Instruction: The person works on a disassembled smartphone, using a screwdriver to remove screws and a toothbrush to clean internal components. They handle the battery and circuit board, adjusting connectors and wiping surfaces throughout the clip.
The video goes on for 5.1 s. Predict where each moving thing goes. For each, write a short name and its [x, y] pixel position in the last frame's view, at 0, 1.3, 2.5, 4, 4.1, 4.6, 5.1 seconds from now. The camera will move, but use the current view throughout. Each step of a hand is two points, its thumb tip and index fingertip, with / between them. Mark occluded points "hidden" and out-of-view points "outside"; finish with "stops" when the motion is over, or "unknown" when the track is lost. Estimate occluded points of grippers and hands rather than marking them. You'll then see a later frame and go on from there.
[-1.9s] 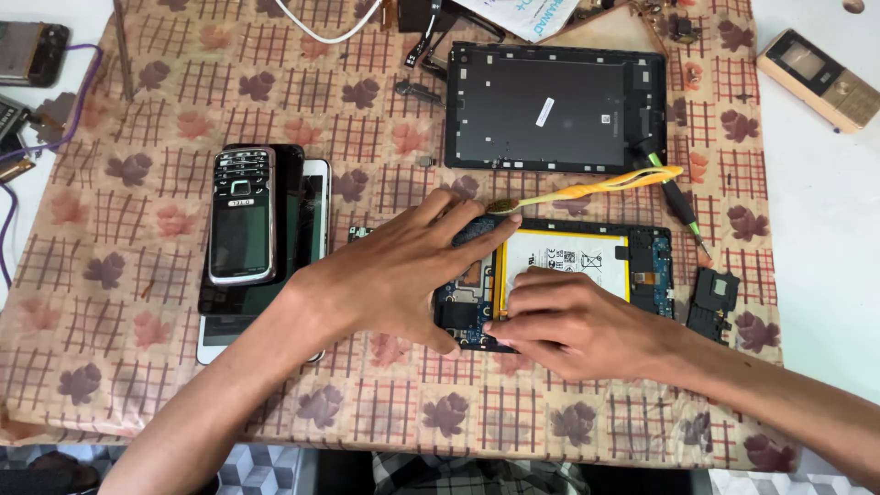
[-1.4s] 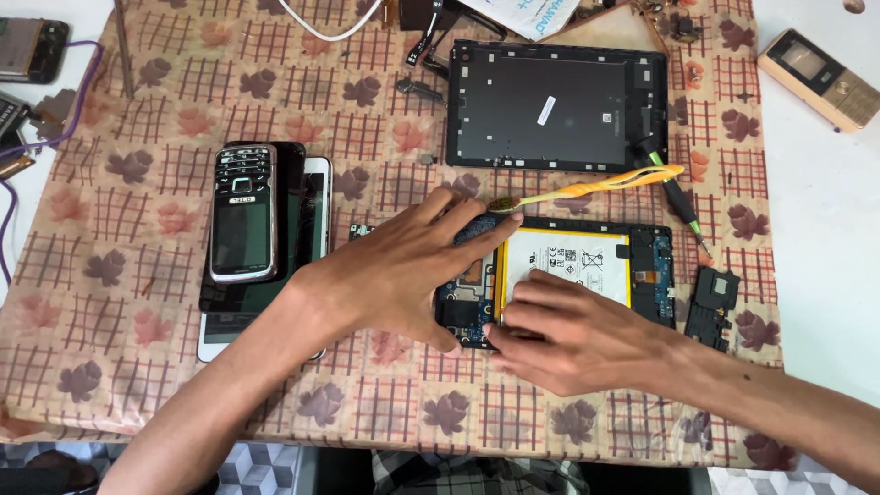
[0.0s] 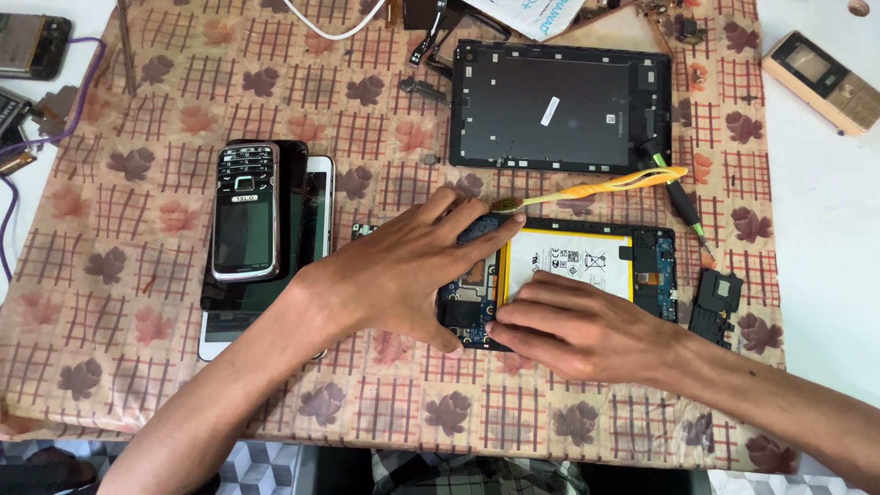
right hand: [511, 364]/[499, 334] [499, 352]/[502, 343] [501, 359]/[506, 345] [550, 321]/[559, 314] [592, 332]/[592, 327] [666, 280]/[651, 258] [656, 280]/[639, 267]

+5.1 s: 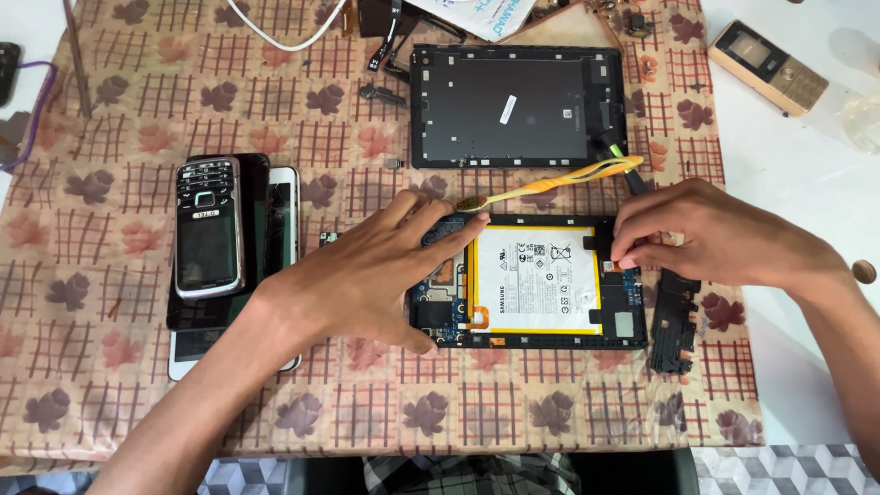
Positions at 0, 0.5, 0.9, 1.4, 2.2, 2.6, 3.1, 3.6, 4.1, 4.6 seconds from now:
right hand: [623, 270]/[606, 258] [615, 268]/[627, 262] [617, 271]/[618, 263] [616, 270]/[617, 262] [608, 274]/[628, 246] [626, 265]/[622, 254] [616, 265]/[617, 259] [635, 254]/[638, 256] [634, 268]/[640, 265] [639, 264]/[639, 272]

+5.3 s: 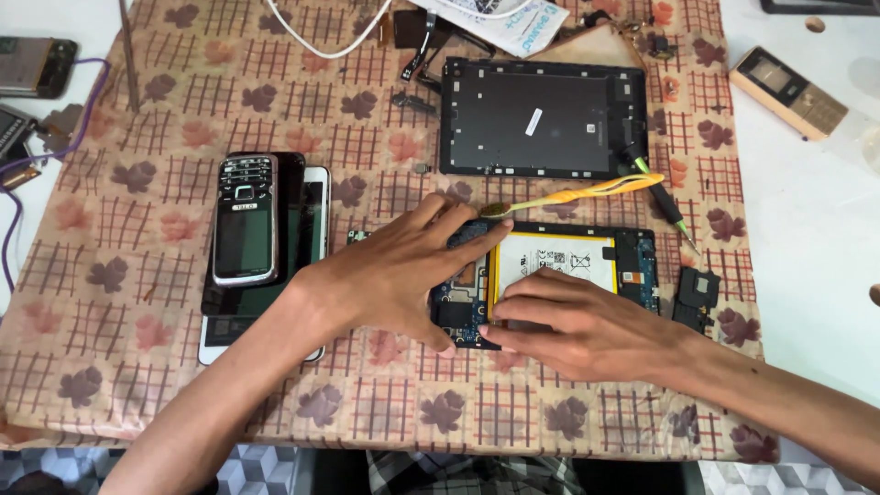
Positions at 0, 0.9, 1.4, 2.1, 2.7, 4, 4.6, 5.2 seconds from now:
right hand: [516, 354]/[489, 336] [503, 368]/[492, 333] [503, 373]/[492, 338] [505, 367]/[497, 344] [502, 367]/[489, 339] [503, 366]/[499, 342] [499, 348]/[483, 335] [503, 367]/[491, 340]

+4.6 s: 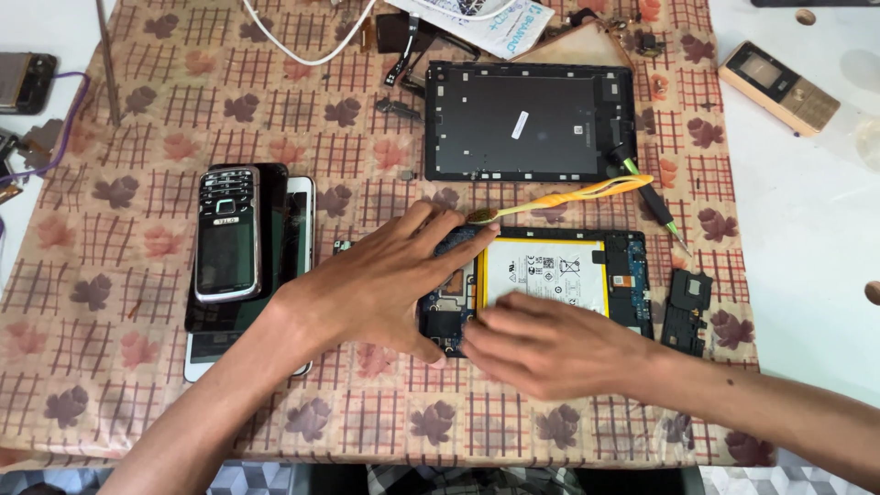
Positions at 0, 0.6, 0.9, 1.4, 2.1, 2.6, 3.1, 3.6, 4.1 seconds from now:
right hand: [488, 351]/[472, 339] [492, 371]/[480, 343] [494, 369]/[485, 342] [489, 373]/[484, 344] [492, 363]/[495, 351] [499, 383]/[492, 362] [483, 382]/[482, 348] [485, 376]/[482, 349] [486, 373]/[478, 347]

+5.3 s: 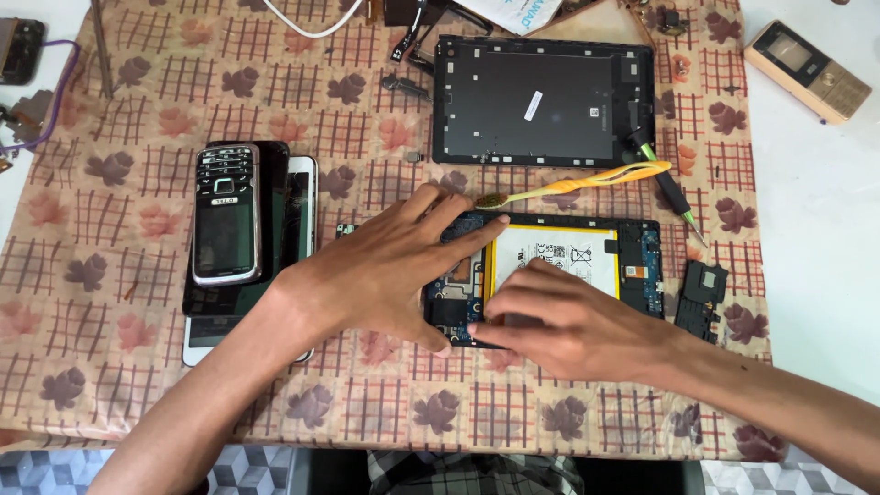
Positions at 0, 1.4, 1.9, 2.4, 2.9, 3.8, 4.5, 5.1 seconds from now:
small black and silver circuit board cover: [345, 231] [345, 231] [345, 231] [345, 231] [345, 231] [360, 247] [428, 269] [431, 275]
left hand: [423, 365]/[499, 221] [430, 366]/[504, 223] [424, 364]/[503, 222] [417, 375]/[501, 218] [419, 240]/[411, 218] [347, 260]/[376, 227] [418, 287]/[428, 287] [420, 294]/[440, 281]
right hand: [492, 362]/[480, 336] [497, 355]/[499, 348] [487, 355]/[491, 339] [490, 364]/[490, 341] [487, 372]/[495, 345] [485, 367]/[492, 342] [492, 365]/[497, 344] [490, 362]/[487, 345]

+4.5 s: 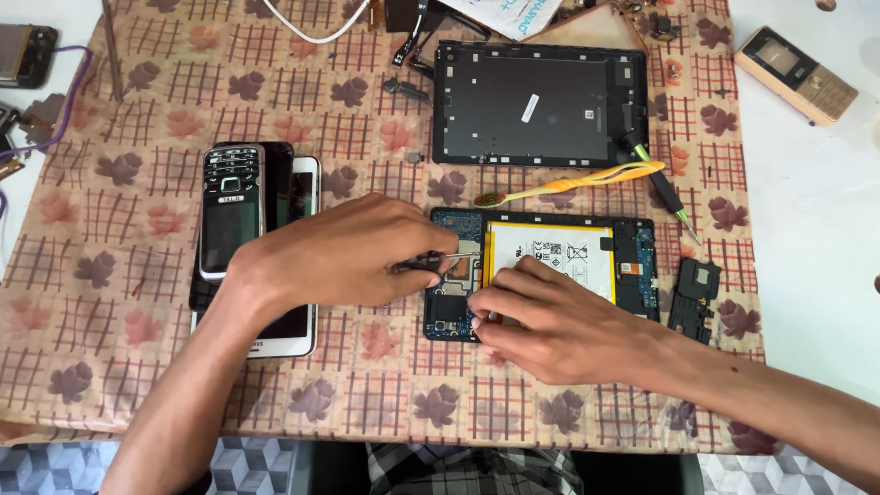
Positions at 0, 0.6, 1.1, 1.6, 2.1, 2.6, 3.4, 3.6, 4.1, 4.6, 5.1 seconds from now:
small black and silver circuit board cover: [428, 263] [430, 269] [447, 279] [445, 284] [480, 295] [479, 305] [499, 250] [505, 270] [459, 283] [457, 287] [460, 308]
left hand: [417, 280]/[427, 281] [420, 288]/[439, 275] [453, 327]/[485, 273] [458, 298]/[473, 297] [484, 331]/[499, 296] [455, 334]/[507, 262] [506, 271]/[524, 238] [498, 283]/[493, 268] [409, 277]/[416, 278] [445, 324]/[459, 254] [436, 330]/[459, 295]
right hand: [492, 359]/[496, 338] [490, 356]/[486, 339] [503, 328]/[500, 321] [522, 299]/[517, 283] [507, 324]/[507, 303] [506, 314]/[503, 302] [526, 290]/[520, 259] [530, 294]/[518, 255] [507, 318]/[512, 306] [504, 321]/[505, 311] [506, 321]/[502, 313]

